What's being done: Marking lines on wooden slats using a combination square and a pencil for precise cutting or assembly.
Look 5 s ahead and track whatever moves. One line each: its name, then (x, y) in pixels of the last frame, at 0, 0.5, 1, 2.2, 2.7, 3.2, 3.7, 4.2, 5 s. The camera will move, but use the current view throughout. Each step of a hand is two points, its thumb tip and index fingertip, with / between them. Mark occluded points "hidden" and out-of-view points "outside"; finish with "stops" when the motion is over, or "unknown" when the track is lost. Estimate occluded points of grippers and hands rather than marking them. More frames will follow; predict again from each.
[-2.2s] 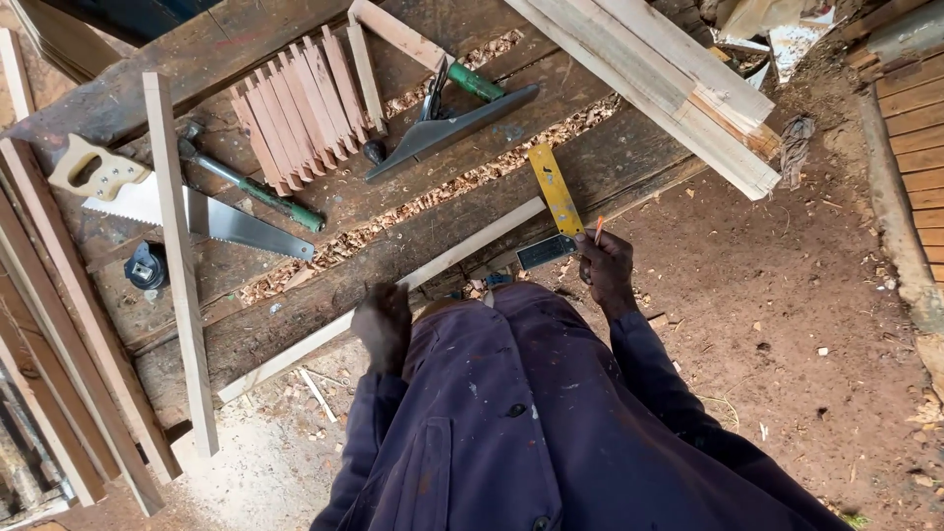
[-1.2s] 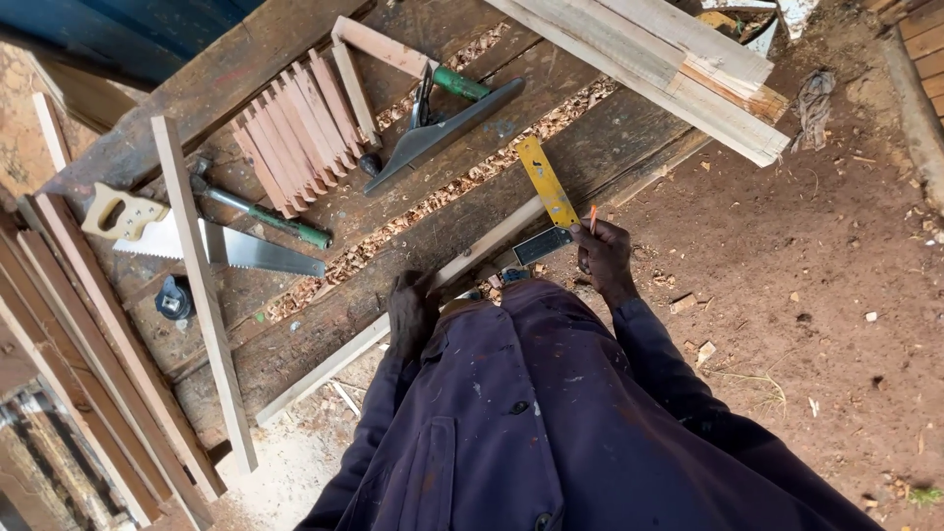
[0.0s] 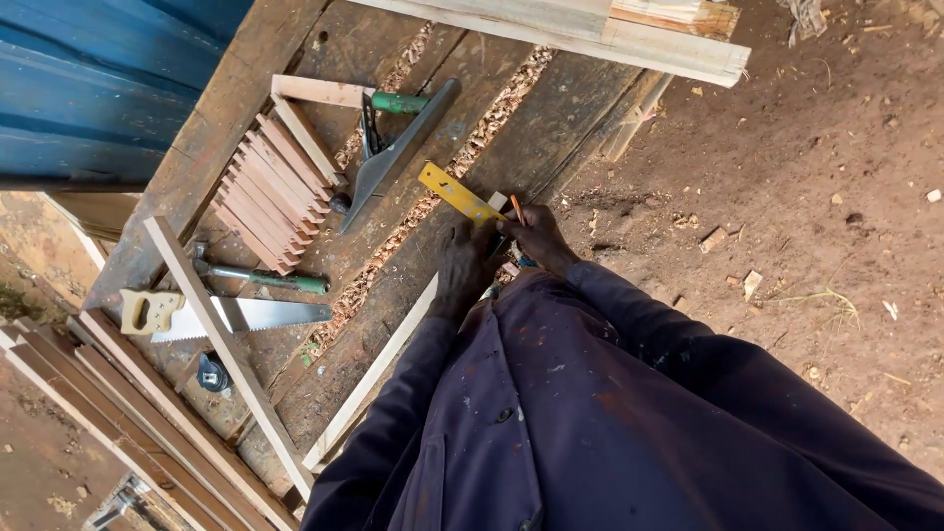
yellow try square with black handle: (468, 201) (469, 197) (469, 199) (468, 197) (466, 198) (528, 175) (476, 213) stops
orange pencil: (518, 211) (523, 208) (523, 208) (520, 203) (521, 204) (577, 187) (523, 220) (522, 216) (550, 190)
left hand: (509, 260)/(495, 222) (504, 250)/(494, 217) (503, 252)/(493, 219) (504, 251)/(491, 216) (502, 251)/(490, 217) (478, 268)/(472, 265) (499, 255)/(475, 238) (507, 259)/(491, 228) (504, 260)/(490, 229)
right hand: (494, 222)/(496, 221) (497, 220)/(500, 214) (497, 220)/(500, 216) (502, 197)/(497, 197) (510, 216)/(517, 217) (557, 202)/(553, 196) (512, 233)/(510, 225) (503, 232)/(503, 227) (537, 192)/(528, 204)

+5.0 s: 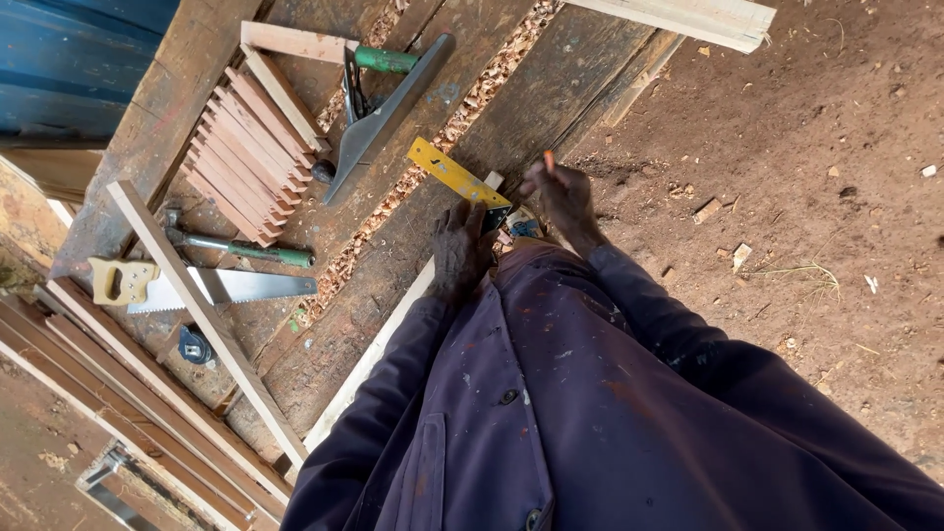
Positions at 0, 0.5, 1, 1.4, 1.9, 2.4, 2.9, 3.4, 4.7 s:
yellow try square with black handle: (465, 180) (464, 180) (464, 182) (506, 158) (503, 156) (469, 172) (466, 183) (467, 172) (470, 176)
orange pencil: (550, 164) (528, 181) (528, 163) (555, 170) (557, 170) (521, 184) (517, 187) (523, 184) (555, 162)
left hand: (499, 236)/(484, 203) (501, 235)/(485, 202) (499, 235)/(483, 201) (447, 278)/(424, 257) (414, 296)/(407, 289) (391, 304)/(392, 288) (497, 242)/(478, 212) (501, 232)/(491, 196) (499, 233)/(490, 195)
right hand: (536, 165)/(526, 177) (503, 175)/(495, 172) (517, 170)/(520, 184) (535, 190)/(535, 193) (536, 190)/(535, 182) (500, 199)/(497, 195) (496, 203)/(498, 196) (498, 201)/(502, 194) (540, 160)/(528, 174)

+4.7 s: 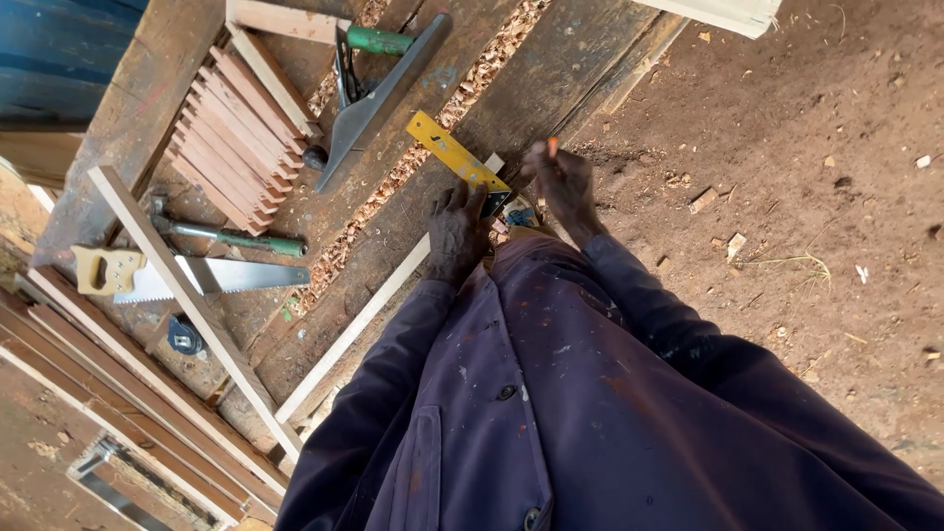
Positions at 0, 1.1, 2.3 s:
yellow try square with black handle: (465, 162) (460, 158) (387, 117)
orange pencil: (553, 149) (520, 159) (450, 123)
long pale wooden slat: (392, 286) (383, 289) (367, 313)
left hand: (495, 221)/(485, 183) (492, 217)/(482, 178) (383, 313)/(359, 301)
right hand: (538, 147)/(525, 161) (506, 164)/(511, 175) (434, 144)/(435, 144)

